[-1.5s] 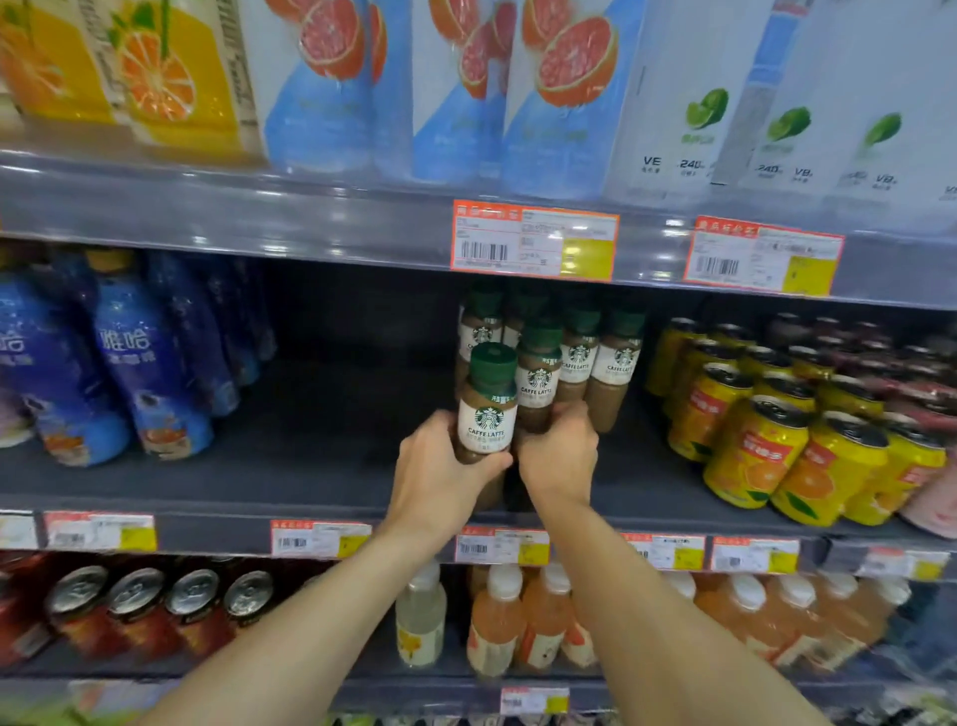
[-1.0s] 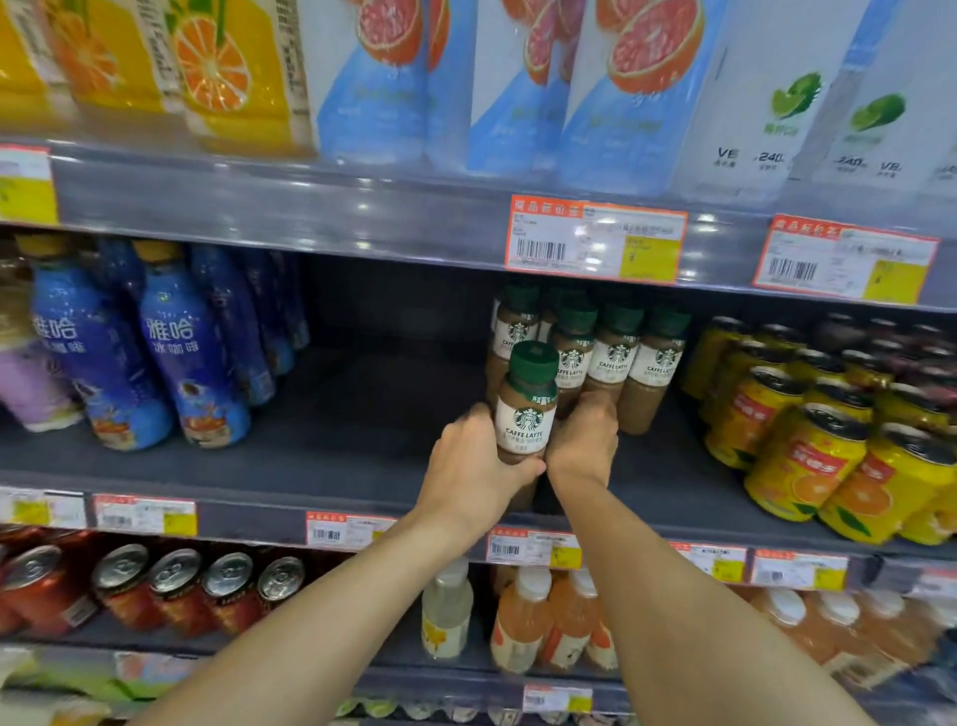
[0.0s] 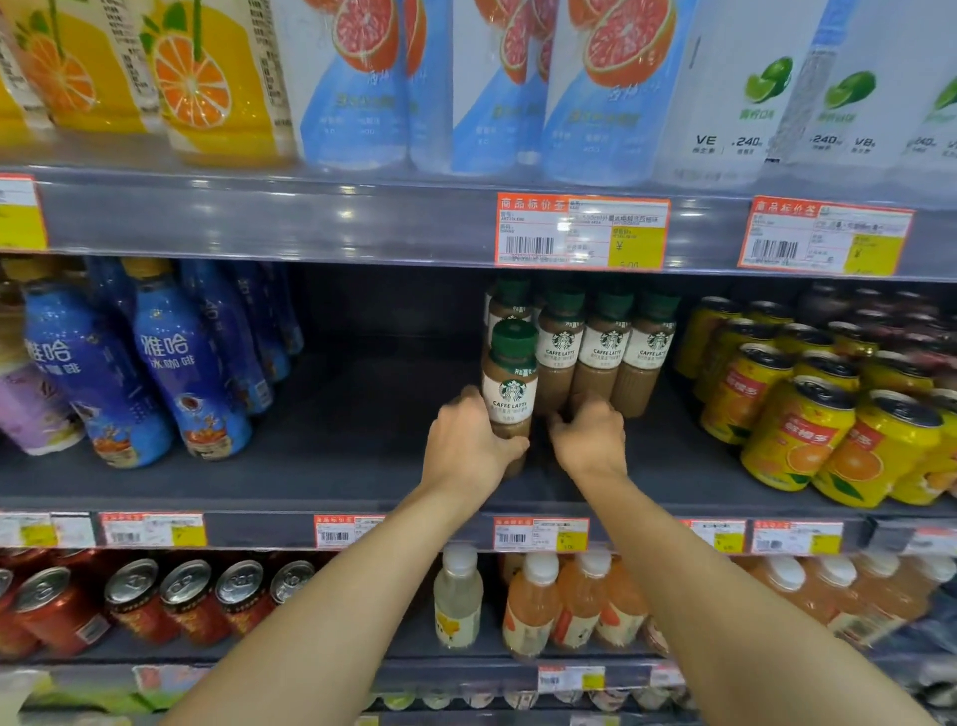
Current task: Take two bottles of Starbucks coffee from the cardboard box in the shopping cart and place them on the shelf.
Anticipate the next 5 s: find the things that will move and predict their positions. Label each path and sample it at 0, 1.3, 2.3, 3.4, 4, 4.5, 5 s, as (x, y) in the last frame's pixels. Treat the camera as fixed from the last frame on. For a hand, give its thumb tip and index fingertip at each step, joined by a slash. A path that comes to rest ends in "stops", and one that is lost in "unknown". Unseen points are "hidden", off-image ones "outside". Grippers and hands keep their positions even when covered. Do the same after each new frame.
Starbucks latte bottle with green cap: (510, 392) (509, 347) (516, 349) hidden hidden hidden hidden
left hand: (527, 438)/(491, 409) (524, 404)/(497, 374) (533, 412)/(477, 381) outside outside outside outside
right hand: (551, 413)/(567, 415) (522, 471)/(573, 427) (526, 472)/(578, 429) outside outside outside outside

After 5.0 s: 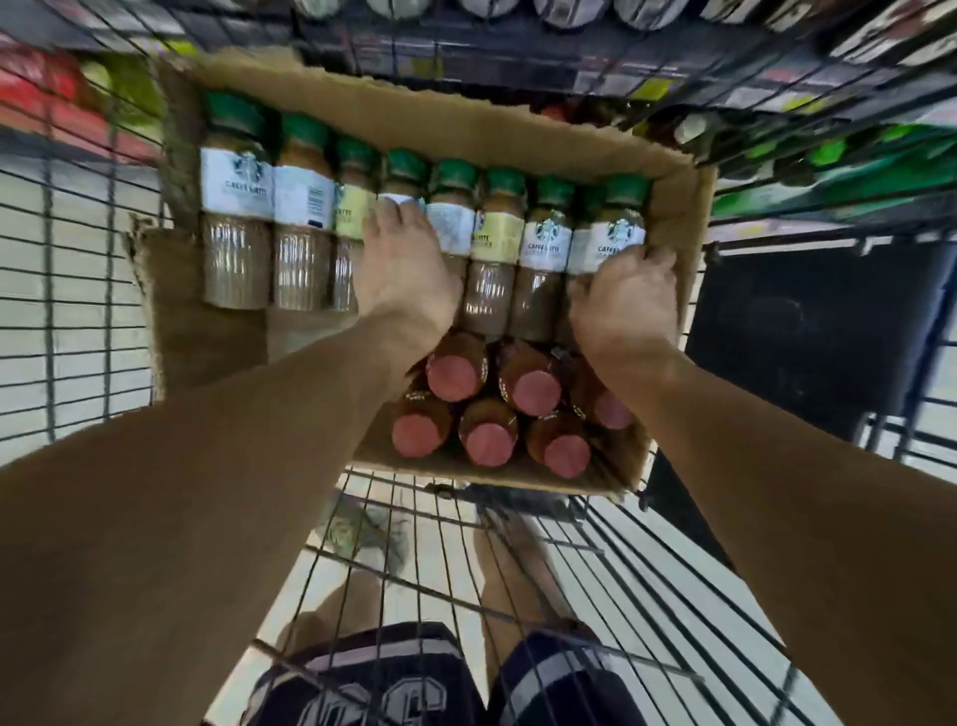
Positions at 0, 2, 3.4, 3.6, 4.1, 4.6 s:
Starbucks latte bottle with green cap: (236, 202) (263, 217) hidden hidden hidden hidden
Starbucks latte bottle with green cap: (615, 247) (440, 221) hidden hidden hidden hidden
left hand: (436, 258)/(403, 209) (235, 243)/(152, 188) unknown
right hand: (580, 277)/(639, 252) (408, 266)/(480, 216) unknown

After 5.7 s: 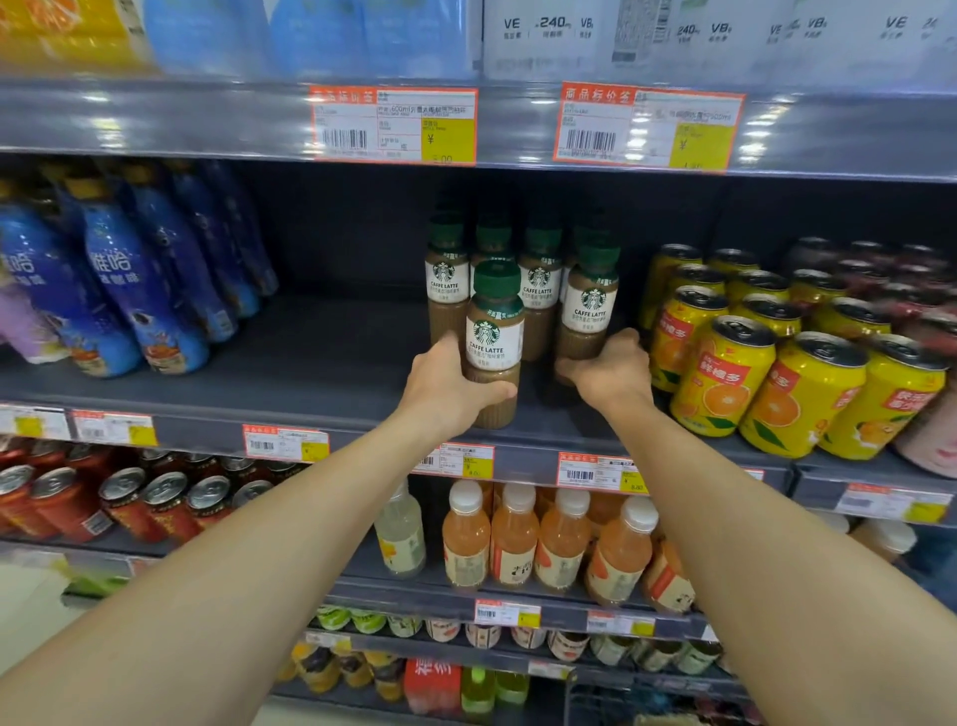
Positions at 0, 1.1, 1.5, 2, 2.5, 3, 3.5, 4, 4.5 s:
Starbucks latte bottle with green cap: (493, 343) (494, 343) (496, 343) (527, 331) (537, 311) (541, 302) (538, 298) (539, 297) (538, 306)
left hand: (515, 384)/(483, 347) (513, 392)/(483, 352) (515, 392)/(483, 353) (543, 381)/(510, 355) (553, 359)/(520, 346) (557, 351)/(514, 337) (553, 346)/(508, 334) (554, 348)/(505, 328) (483, 447)/(459, 388)
right hand: (555, 364)/(610, 344) (553, 363)/(605, 339) (542, 394)/(594, 376) (531, 423)/(591, 384) (531, 420)/(590, 383) (534, 418)/(590, 383) (532, 419)/(591, 387) (534, 419)/(593, 386) (529, 426)/(593, 388)

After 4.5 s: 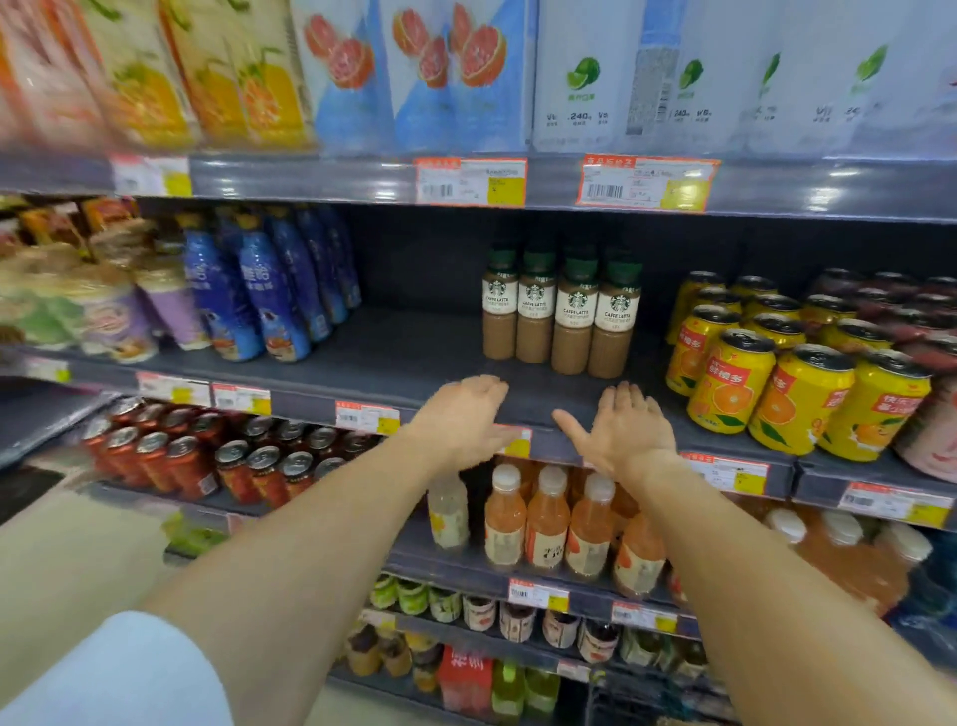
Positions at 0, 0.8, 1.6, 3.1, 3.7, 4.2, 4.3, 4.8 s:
Starbucks latte bottle with green cap: hidden hidden outside outside outside outside outside (627, 724)
left hand: (520, 423)/(503, 378) outside/(514, 637) outside outside outside outside outside outside/(609, 688)
right hand: (559, 411)/(617, 387) outside/(610, 655) outside outside outside outside outside outside/(749, 720)

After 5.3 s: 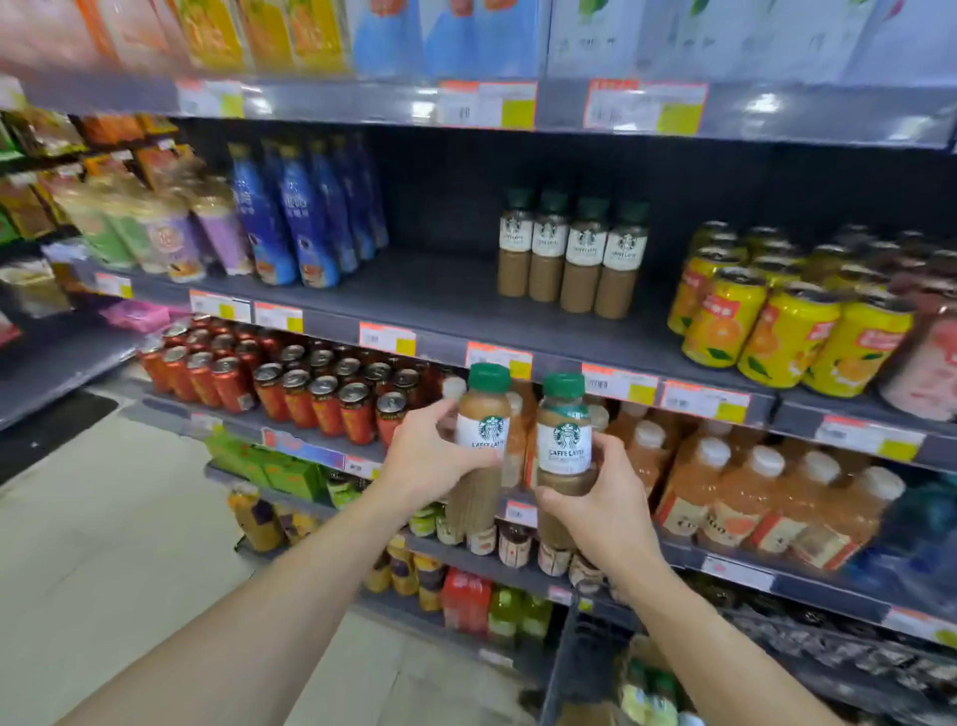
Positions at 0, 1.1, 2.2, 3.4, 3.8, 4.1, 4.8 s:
Starbucks latte bottle with green cap: (480, 446) (493, 257) (488, 252) (486, 250) (494, 244) (499, 238) (507, 233)
Starbucks latte bottle with green cap: (562, 457) (535, 269) (549, 253) (545, 245) stops
left hand: (505, 457)/(489, 419) (505, 275)/(490, 237) (508, 289)/(490, 266) (508, 287)/(488, 263) (509, 296)/(490, 282) (514, 293)/(494, 277) (521, 290)/(500, 271)
right hand: (533, 492)/(571, 435) (512, 289)/(543, 259) (528, 288)/(550, 286) (533, 285)/(549, 288) (489, 302)/(550, 308) (484, 308)/(550, 304) (488, 312)/(551, 304)

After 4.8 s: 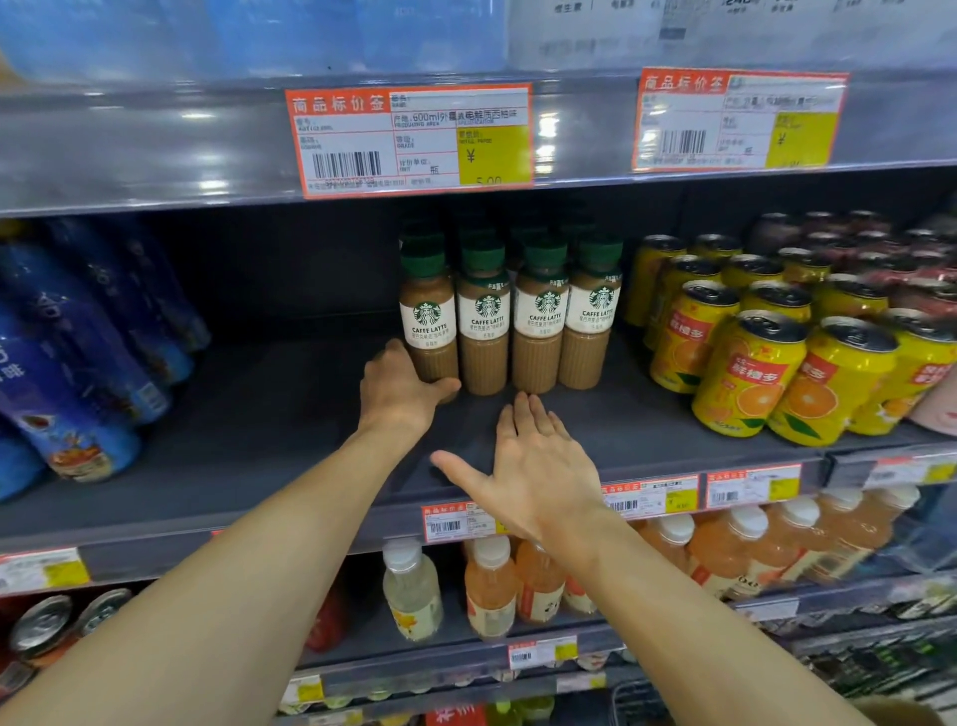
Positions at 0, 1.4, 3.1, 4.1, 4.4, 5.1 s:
Starbucks latte bottle with green cap: (429, 319) (417, 412) hidden hidden hidden hidden
left hand: (460, 383)/(417, 359) outside/(277, 681) outside unknown
right hand: (442, 455)/(509, 395) outside/(455, 642) outside outside outside outside

